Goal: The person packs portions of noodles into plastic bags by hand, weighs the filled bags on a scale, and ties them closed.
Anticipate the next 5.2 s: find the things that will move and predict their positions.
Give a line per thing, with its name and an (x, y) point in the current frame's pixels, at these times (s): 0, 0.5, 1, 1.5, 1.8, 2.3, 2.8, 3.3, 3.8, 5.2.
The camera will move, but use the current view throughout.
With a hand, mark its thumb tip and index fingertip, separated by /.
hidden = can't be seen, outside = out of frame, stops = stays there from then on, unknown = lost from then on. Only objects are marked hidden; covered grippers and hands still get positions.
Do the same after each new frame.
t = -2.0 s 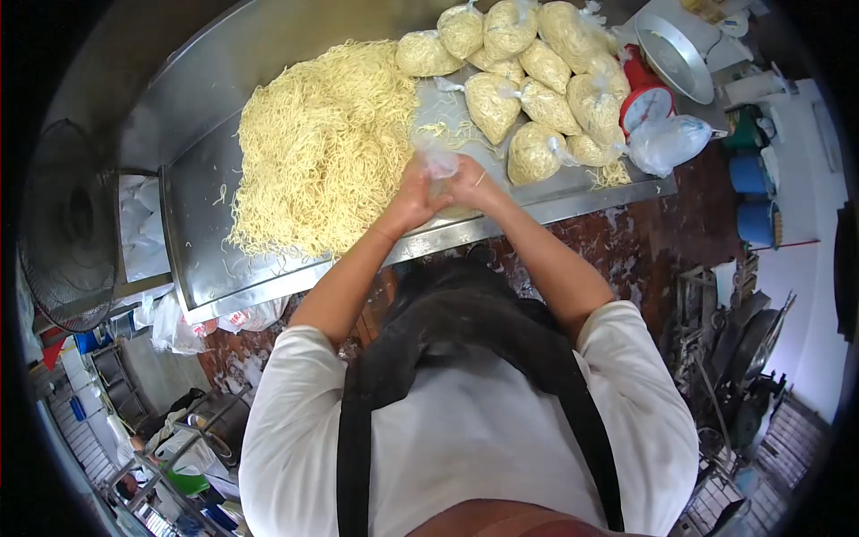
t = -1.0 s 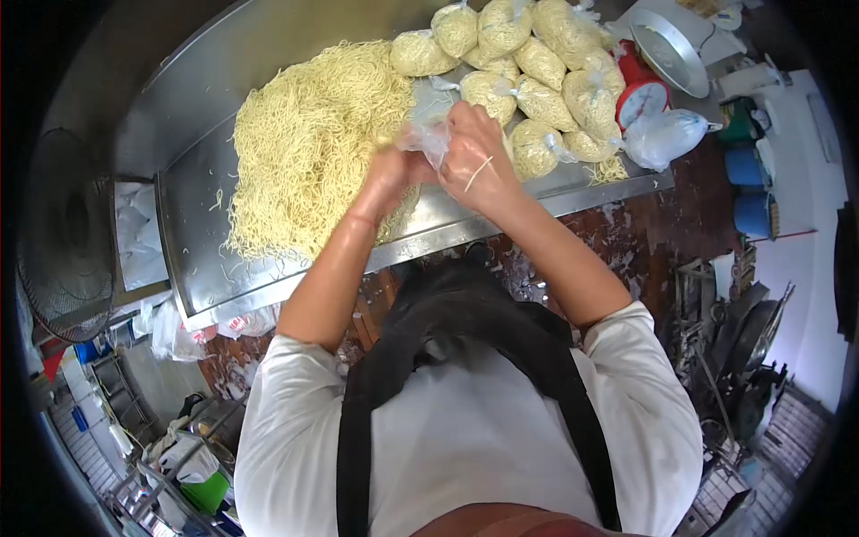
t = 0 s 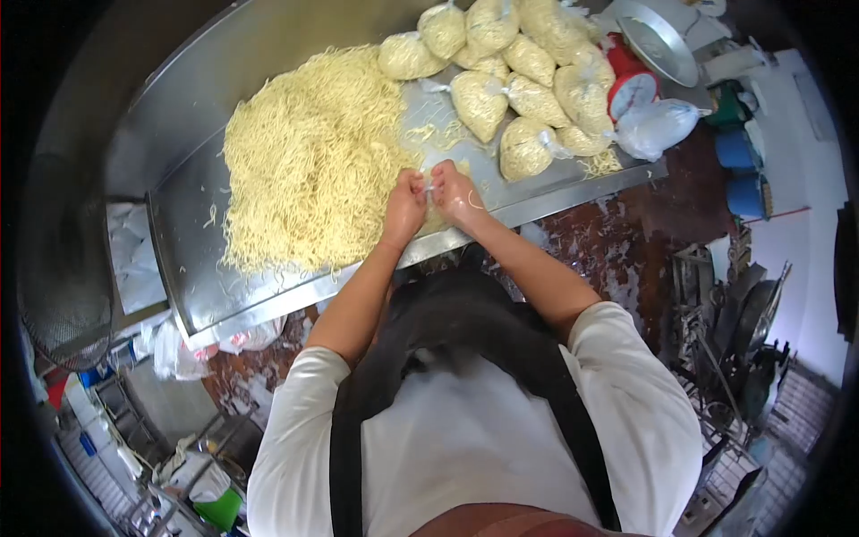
knotted bag of noodles: (435, 204) (448, 202) (447, 44) (473, 37) (464, 38) stops
open clear plastic bag: hidden hidden hidden hidden (707, 117) (578, 152) (253, 217) (227, 258) (235, 258) (214, 239)
left hand: (422, 192)/(420, 177) (447, 193)/(452, 182) outside (573, 4)/outside (604, 81)/(601, 68) (597, 101)/(595, 106) (210, 220)/(204, 207) (197, 256)/(191, 245) (203, 255)/(196, 243) (182, 235)/(179, 227)
right hand: (436, 190)/(437, 173) (455, 188)/(456, 183) (655, 109)/(662, 101) (696, 110)/(701, 105) (742, 122)/(742, 123) (590, 152)/(584, 134) (444, 155)/(443, 125) (394, 126)/(391, 114) (429, 139)/(430, 132) (340, 171)/(332, 145)

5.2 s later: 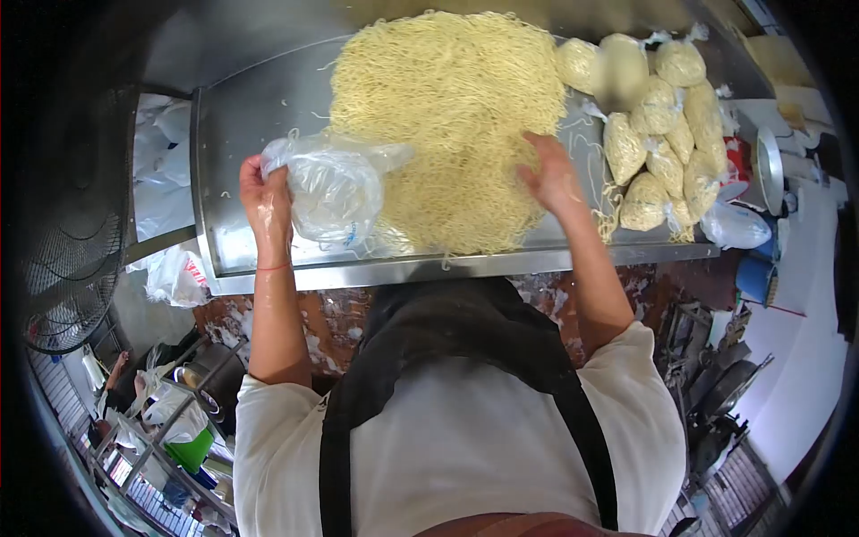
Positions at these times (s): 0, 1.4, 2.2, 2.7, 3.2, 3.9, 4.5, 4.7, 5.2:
open clear plastic bag: (333, 188) (302, 142) (288, 163) (297, 178) (259, 163) (269, 160) (289, 160) (294, 166) (274, 224)
left hand: (281, 168)/(277, 156) (277, 174)/(273, 160) (313, 198)/(313, 192) (301, 175)/(303, 152) (249, 183)/(250, 156) (279, 173)/(273, 170) (288, 178)/(277, 156) (327, 186)/(319, 136) (275, 206)/(279, 186)
right hand: (521, 169)/(524, 137) (324, 169)/(312, 139) (303, 167)/(306, 139) (342, 190)/(338, 147) (457, 137)/(453, 108) (272, 165)/(273, 144) (315, 177)/(314, 171) (330, 179)/(324, 166) (329, 171)/(318, 150)

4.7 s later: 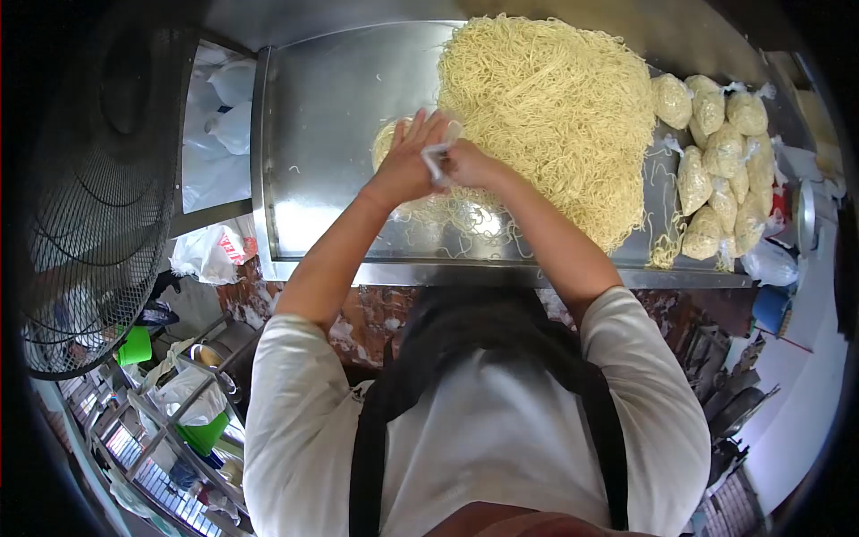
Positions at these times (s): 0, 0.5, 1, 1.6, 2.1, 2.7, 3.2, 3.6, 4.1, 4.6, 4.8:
open clear plastic bag: (405, 150) (390, 215) (403, 203) (394, 155) (387, 158) (376, 192) (373, 177) (381, 192) (539, 230) (835, 281) (837, 283)
left hand: (442, 179)/(444, 123) (395, 194)/(400, 171) (410, 190)/(414, 164) (406, 194)/(379, 172) (361, 168)/(365, 164) (339, 187)/(353, 184) (397, 199)/(398, 188) (350, 188)/(361, 184) (501, 200)/(508, 202) unknown
right hand: (445, 172)/(436, 156) (445, 163)/(438, 138) (509, 119)/(504, 104) (491, 151)/(489, 113) (385, 164)/(388, 145) (384, 203)/(378, 187) (406, 200)/(411, 196) (444, 179)/(452, 131) (604, 205)/(592, 189) unknown

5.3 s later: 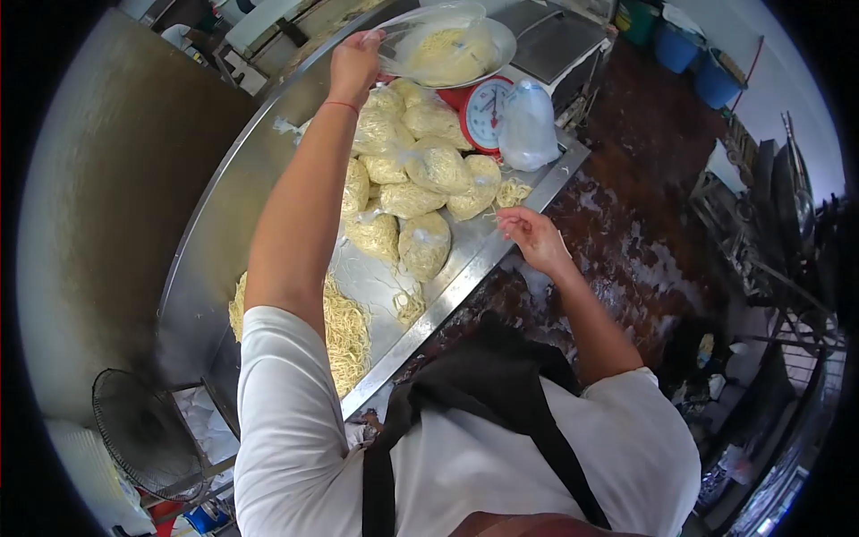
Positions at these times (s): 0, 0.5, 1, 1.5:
open clear plastic bag: (443, 48) (446, 52) (337, 123) (219, 393)
left hand: (378, 34)/(384, 35) (399, 37)/(390, 40) (236, 110)/(253, 106) (185, 405)/(189, 400)
right hand: (508, 224)/(501, 214) (509, 231)/(501, 220) (460, 249)/(455, 238) (323, 330)/(315, 322)

